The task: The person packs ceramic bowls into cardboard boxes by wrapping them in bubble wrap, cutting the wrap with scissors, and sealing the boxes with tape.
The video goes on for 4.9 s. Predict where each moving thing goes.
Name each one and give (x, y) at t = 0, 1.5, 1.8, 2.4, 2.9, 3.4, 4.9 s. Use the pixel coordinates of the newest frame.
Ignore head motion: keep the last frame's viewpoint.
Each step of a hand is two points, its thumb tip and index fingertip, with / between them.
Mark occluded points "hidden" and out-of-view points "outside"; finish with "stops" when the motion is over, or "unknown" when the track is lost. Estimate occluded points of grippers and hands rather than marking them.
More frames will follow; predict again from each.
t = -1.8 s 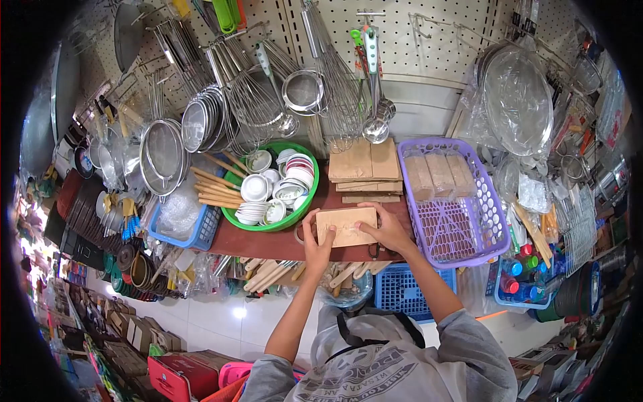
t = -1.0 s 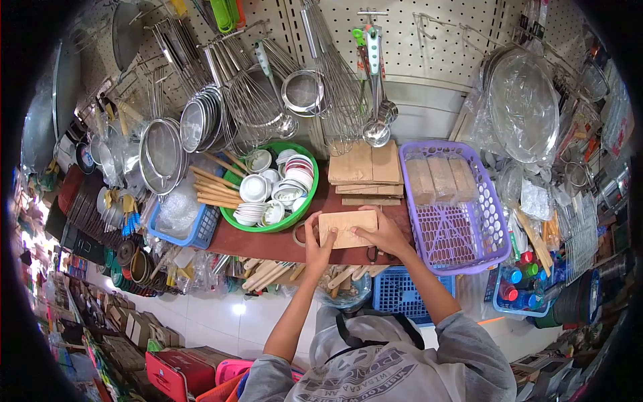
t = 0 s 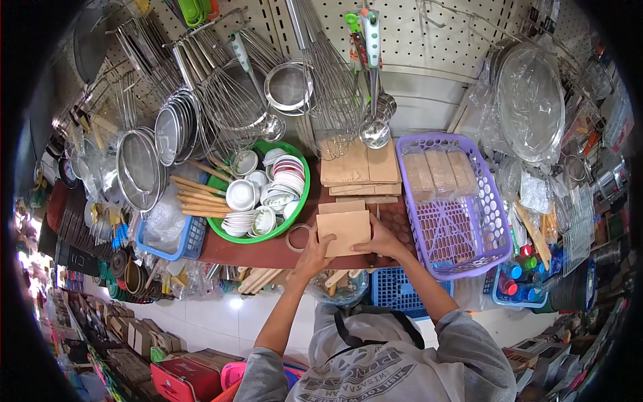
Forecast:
stack of small white bowls with green pattern: (263, 220) (263, 220) (263, 220) (261, 220) (266, 216) (264, 215) (261, 233)
left hand: (334, 257)/(333, 236) (333, 239)/(318, 215) (318, 243)/(307, 222) (257, 230)/(250, 217) (259, 213)/(253, 196) (250, 219)/(247, 197) (234, 217)/(250, 222)
right hand: (352, 248)/(359, 212) (350, 239)/(359, 210) (339, 241)/(340, 220) (271, 218)/(262, 207) (267, 201)/(261, 196) (257, 200)/(255, 191) (265, 201)/(261, 190)

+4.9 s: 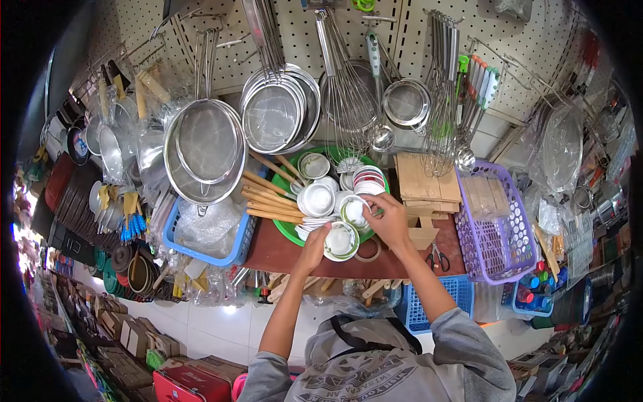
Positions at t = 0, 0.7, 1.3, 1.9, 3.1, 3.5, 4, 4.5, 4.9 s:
stack of small white bowls with green pattern: (340, 241) (338, 246) (318, 240) (325, 244) (325, 249) (347, 256) (402, 236) (401, 239) (401, 245)
small white bowl with green pattern: (355, 211) (338, 238) (319, 236) (324, 240) hidden hidden hidden hidden hidden
small white bowl with green leaf pattern: hidden hidden (343, 229) (344, 224) (323, 244) (346, 252) (404, 235) (404, 238) (404, 244)
left hand: (327, 222)/(337, 229) (331, 226)/(338, 224) (303, 226)/(312, 226) (313, 227)/(317, 227) (308, 230)/(318, 231) (340, 246)/(347, 239) (399, 224)/(405, 218) (400, 228)/(403, 232) (400, 235)/(402, 234)
right hand: (366, 208)/(365, 197) (351, 231)/(347, 220) (351, 223)/(352, 217) (349, 225)/(351, 211) (338, 237)/(337, 227) (355, 246)/(353, 232) (438, 217)/(434, 218) (424, 234)/(422, 230) (433, 233)/(438, 227)

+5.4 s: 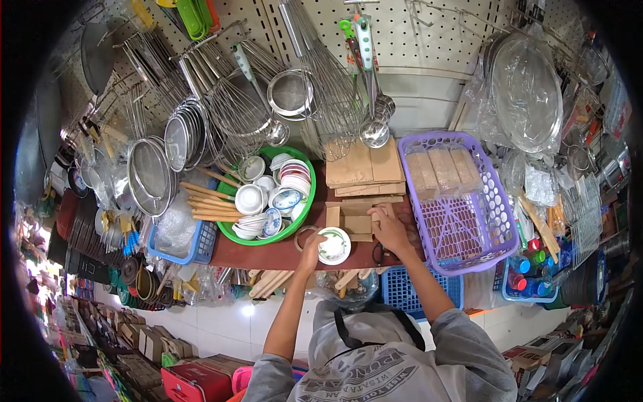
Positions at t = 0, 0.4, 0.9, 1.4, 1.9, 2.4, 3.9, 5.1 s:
small brown cardboard box: (353, 223) (352, 223) (350, 228) (353, 228) (353, 230) (353, 237) stops
stack of small white bowls with green pattern: (333, 246) (336, 254) (327, 249) (329, 243) (334, 246) (330, 232) (332, 234) (336, 237)
small white bowl with green leaf pattern: (333, 245) (336, 253) (327, 248) (329, 242) (334, 245) (330, 231) (356, 212) (353, 235)
left hand: (323, 237)/(327, 232) (328, 246)/(336, 236) (316, 243)/(322, 230) (316, 235)/(325, 235) (322, 240)/(328, 236) (319, 228)/(323, 223) stops
right hand: (372, 224)/(373, 213) (367, 229)/(372, 213) (370, 235)/(369, 217) (367, 239)/(363, 210) (358, 251)/(361, 210) (357, 252)/(360, 213) (370, 210)/(375, 208) (352, 225)/(354, 222)

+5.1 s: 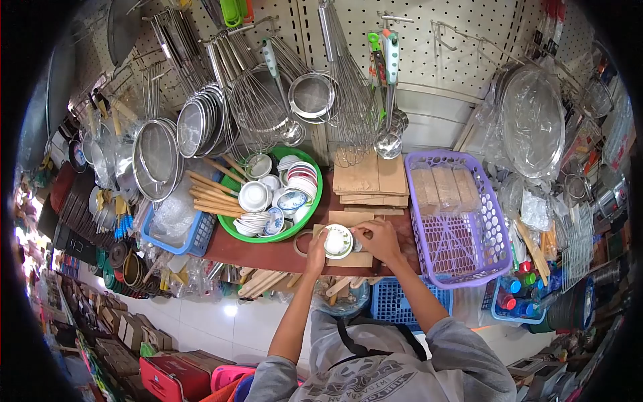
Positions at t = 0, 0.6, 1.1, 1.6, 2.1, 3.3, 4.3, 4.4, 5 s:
stack of small white bowls with green pattern: (337, 242) (338, 243) (331, 242) (332, 242) (335, 242) (349, 240) stops
small white bowl with green pattern: (337, 240) (340, 238) (360, 228) (353, 241) (354, 241) hidden hidden hidden hidden
left hand: (324, 231)/(330, 228) (322, 228)/(329, 229) (314, 230)/(328, 226) (313, 230)/(329, 225) (315, 229)/(328, 225) (330, 250)/(321, 234) (330, 249)/(320, 233) (330, 251)/(323, 234) (340, 259)/(334, 238)
right hand: (356, 232)/(357, 229) (351, 232)/(357, 230) (371, 223)/(375, 223) (360, 239)/(363, 238) (359, 235)/(360, 230) (360, 235)/(362, 231) (373, 236)/(377, 215) (366, 242)/(372, 216) (363, 240)/(372, 217)

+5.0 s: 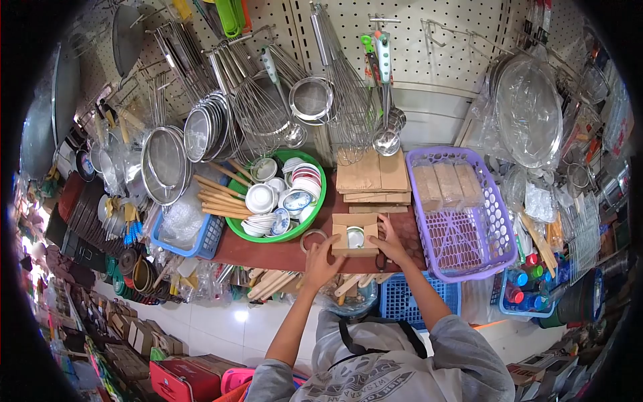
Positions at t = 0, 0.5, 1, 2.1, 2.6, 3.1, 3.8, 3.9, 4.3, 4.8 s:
roll of clear tape: (313, 241) (313, 241) (313, 241) (313, 241) (317, 240) (342, 229) (357, 233) (358, 230) (359, 235) (363, 226)
left hand: (345, 255)/(339, 236) (340, 241)/(325, 224) (353, 235)/(344, 226) (327, 249)/(326, 239) (318, 253)/(316, 246) (347, 243)/(334, 236) (353, 228)/(347, 235) (351, 227)/(348, 235) (352, 227)/(354, 236) (355, 220)/(365, 221)
right hand: (368, 237)/(376, 215) (378, 233)/(373, 229) (368, 243)/(378, 237) (350, 240)/(365, 243) (350, 240)/(366, 245) (355, 244)/(371, 253) (356, 241)/(373, 231) (355, 241)/(369, 229) (360, 236)/(362, 242) (370, 228)/(374, 241)

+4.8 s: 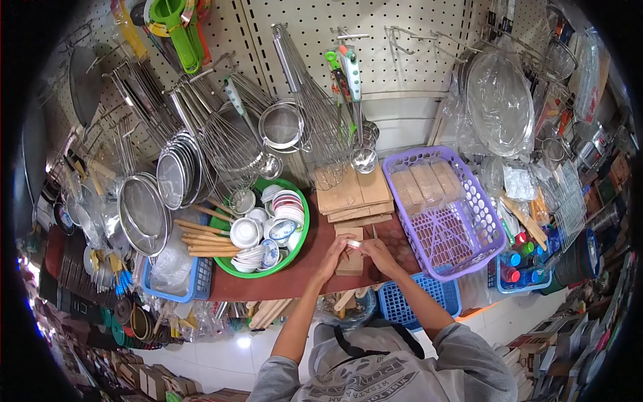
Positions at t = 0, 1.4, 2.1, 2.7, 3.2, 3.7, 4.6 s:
roll of clear tape: (353, 244) (344, 252) (341, 252) (337, 251) (341, 249) (346, 253) (344, 258)
right hand: (360, 244)/(366, 256) (351, 253)/(353, 265) (349, 255)/(349, 263) (345, 256)/(346, 264) (351, 254)/(352, 264) (357, 261)/(356, 270) (349, 266)/(347, 273)

